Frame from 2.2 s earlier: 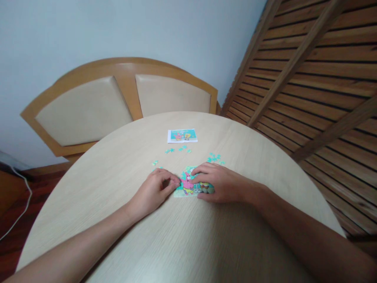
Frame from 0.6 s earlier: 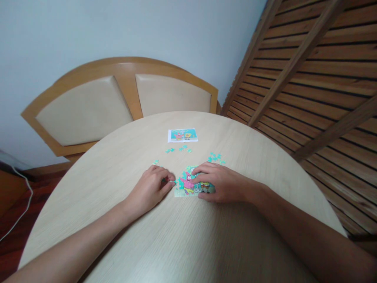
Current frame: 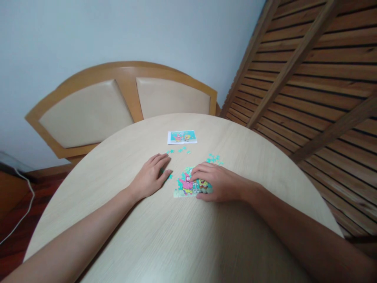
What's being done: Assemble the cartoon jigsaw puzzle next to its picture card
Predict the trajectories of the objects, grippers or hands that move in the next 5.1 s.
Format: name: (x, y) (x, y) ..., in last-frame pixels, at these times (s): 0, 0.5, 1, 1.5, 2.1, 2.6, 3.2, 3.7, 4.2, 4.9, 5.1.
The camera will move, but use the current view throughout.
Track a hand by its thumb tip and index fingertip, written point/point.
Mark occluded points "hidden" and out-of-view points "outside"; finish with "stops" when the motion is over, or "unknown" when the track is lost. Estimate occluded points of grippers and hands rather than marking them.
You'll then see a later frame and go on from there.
turquoise puzzle piece: (173, 152) (172, 152) (175, 167) (174, 171) (176, 183) (177, 184) (176, 184) hidden hidden hidden hidden
turquoise puzzle piece: (167, 152) (167, 152) (167, 152) (167, 152) (167, 152) (167, 152) (167, 152) (167, 152) (167, 152) (173, 166) (174, 167)
left hand: (171, 171)/(171, 160) (176, 173)/(179, 157) (172, 172)/(178, 168) (173, 173)/(176, 173) (178, 182)/(179, 185) (177, 185)/(177, 190) (177, 186)/(177, 190) (177, 186)/(179, 176) (163, 165)/(161, 159) (172, 171)/(176, 167) (159, 165)/(162, 163)

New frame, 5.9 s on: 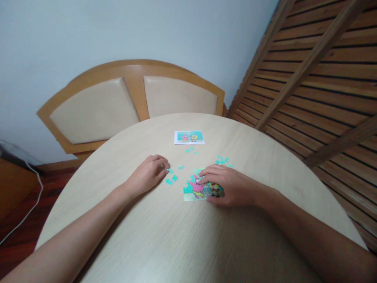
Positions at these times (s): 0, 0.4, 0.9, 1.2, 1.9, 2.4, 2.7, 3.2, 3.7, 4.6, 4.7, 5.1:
turquoise puzzle piece: (181, 167) (181, 167) (181, 167) (181, 167) (181, 167) (181, 167) (181, 167) (181, 167) (181, 168) (180, 175) stops
turquoise puzzle piece: hidden hidden (176, 178) (175, 178) (186, 179) (186, 179) (186, 179) (184, 179) hidden hidden hidden hidden
left hand: (168, 170)/(169, 170) (169, 170)/(171, 171) (174, 175)/(177, 176) (175, 180)/(176, 178) (186, 179)/(187, 180) (186, 180)/(188, 182) (186, 179)/(187, 181) (185, 180)/(184, 183) (183, 180)/(183, 172) (177, 173)/(183, 175) (176, 173)/(183, 175) (180, 177)/(182, 172)

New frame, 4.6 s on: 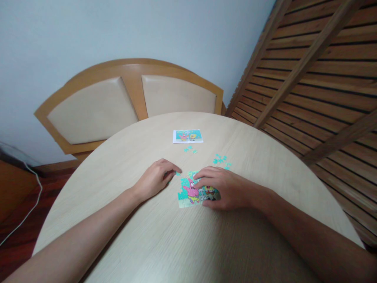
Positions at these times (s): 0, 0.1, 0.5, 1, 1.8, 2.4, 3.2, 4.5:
turquoise puzzle piece: (195, 152) (195, 152) (195, 152) (195, 152) (195, 152) (196, 153) (201, 162) (184, 172)
left hand: (175, 172)/(182, 174) (174, 172)/(181, 174) (178, 176)/(180, 172) (179, 175)/(182, 173) (184, 179)/(186, 173) (185, 183)/(190, 178) (183, 180)/(188, 179) (181, 178)/(186, 174)
right hand: (204, 204)/(194, 190) (206, 203)/(196, 190) (207, 203)/(197, 189) (204, 184)/(200, 175) (200, 166)/(195, 156) (197, 163)/(195, 155) (204, 159)/(198, 159) (187, 173)/(181, 173)

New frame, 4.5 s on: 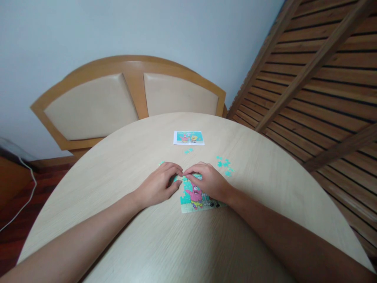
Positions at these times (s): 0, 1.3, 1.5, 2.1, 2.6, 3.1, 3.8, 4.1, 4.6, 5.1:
partly assembled cartoon jigsaw puzzle: (201, 196) (201, 196) (201, 196) (202, 195) (205, 193) (202, 183) stops
left hand: (181, 181)/(185, 177) (178, 181)/(182, 179) (180, 181)/(182, 180) (181, 183)/(182, 182) (191, 214)/(201, 194) (187, 198)/(196, 182) (184, 186)/(190, 175) (171, 174)/(177, 165) (169, 170)/(172, 161) (179, 194)/(189, 180)
right hand: (186, 176)/(181, 176) (187, 180)/(184, 179) (187, 180)/(184, 179) (187, 177)/(186, 177) (229, 156)/(229, 156) (219, 166)/(215, 153) (219, 146)/(211, 149) (218, 152)/(215, 152) (216, 164)/(213, 160) (209, 158)/(210, 158)

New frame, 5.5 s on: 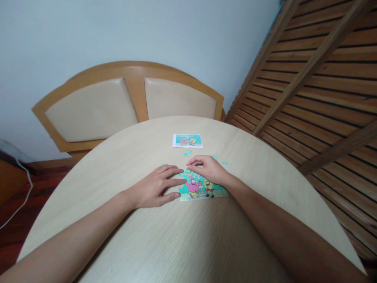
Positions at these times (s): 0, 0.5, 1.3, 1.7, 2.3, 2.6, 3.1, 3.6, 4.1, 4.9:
turquoise puzzle piece: (188, 167) (187, 170) (186, 170) (187, 168) (187, 169) (189, 168) (198, 164) (201, 168) (201, 168) (211, 155)
left hand: (179, 196)/(189, 183) (179, 196)/(190, 183) (179, 196)/(188, 183) (179, 196)/(189, 183) (179, 196)/(189, 183) (179, 196)/(189, 182) (178, 195)/(189, 183) (177, 193)/(187, 183) (177, 193)/(187, 182) (176, 187)/(185, 174)
right hand: (187, 168)/(186, 167) (188, 170)/(186, 170) (193, 167)/(185, 169) (190, 167)/(185, 168) (189, 168)/(185, 167) (190, 166)/(184, 166) (200, 160)/(194, 162) (203, 168)/(198, 168) (205, 169)/(200, 169) (212, 156)/(210, 156)

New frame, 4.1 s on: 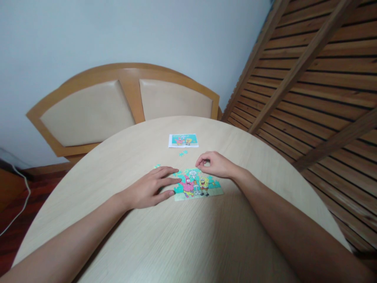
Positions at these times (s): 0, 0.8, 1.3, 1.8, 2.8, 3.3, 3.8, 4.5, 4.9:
partly assembled cartoon jigsaw puzzle: (197, 186) (197, 186) (197, 186) (197, 186) (194, 193) stops
turquoise puzzle piece: (197, 167) (208, 154) (212, 155) hidden hidden hidden hidden hidden hidden
turquoise and yellow puzzle piece: (157, 167) (157, 167) (157, 167) (159, 167) (177, 178) (177, 179) (176, 180) (175, 180) (178, 178)
left hand: (173, 193)/(183, 182) (172, 187)/(181, 174) (155, 166)/(155, 165) (156, 168)/(158, 167) (177, 177)/(178, 182) (178, 180)/(180, 183) (178, 184)/(179, 181) (175, 182)/(178, 182) (178, 191)/(185, 184)
right hand: (201, 168)/(196, 168) (209, 154)/(206, 155) (214, 151)/(211, 151) (210, 153)/(208, 154) (184, 184)/(179, 178) (184, 184)/(180, 178) (184, 184)/(179, 178) (184, 183)/(180, 177) (185, 180)/(182, 174)

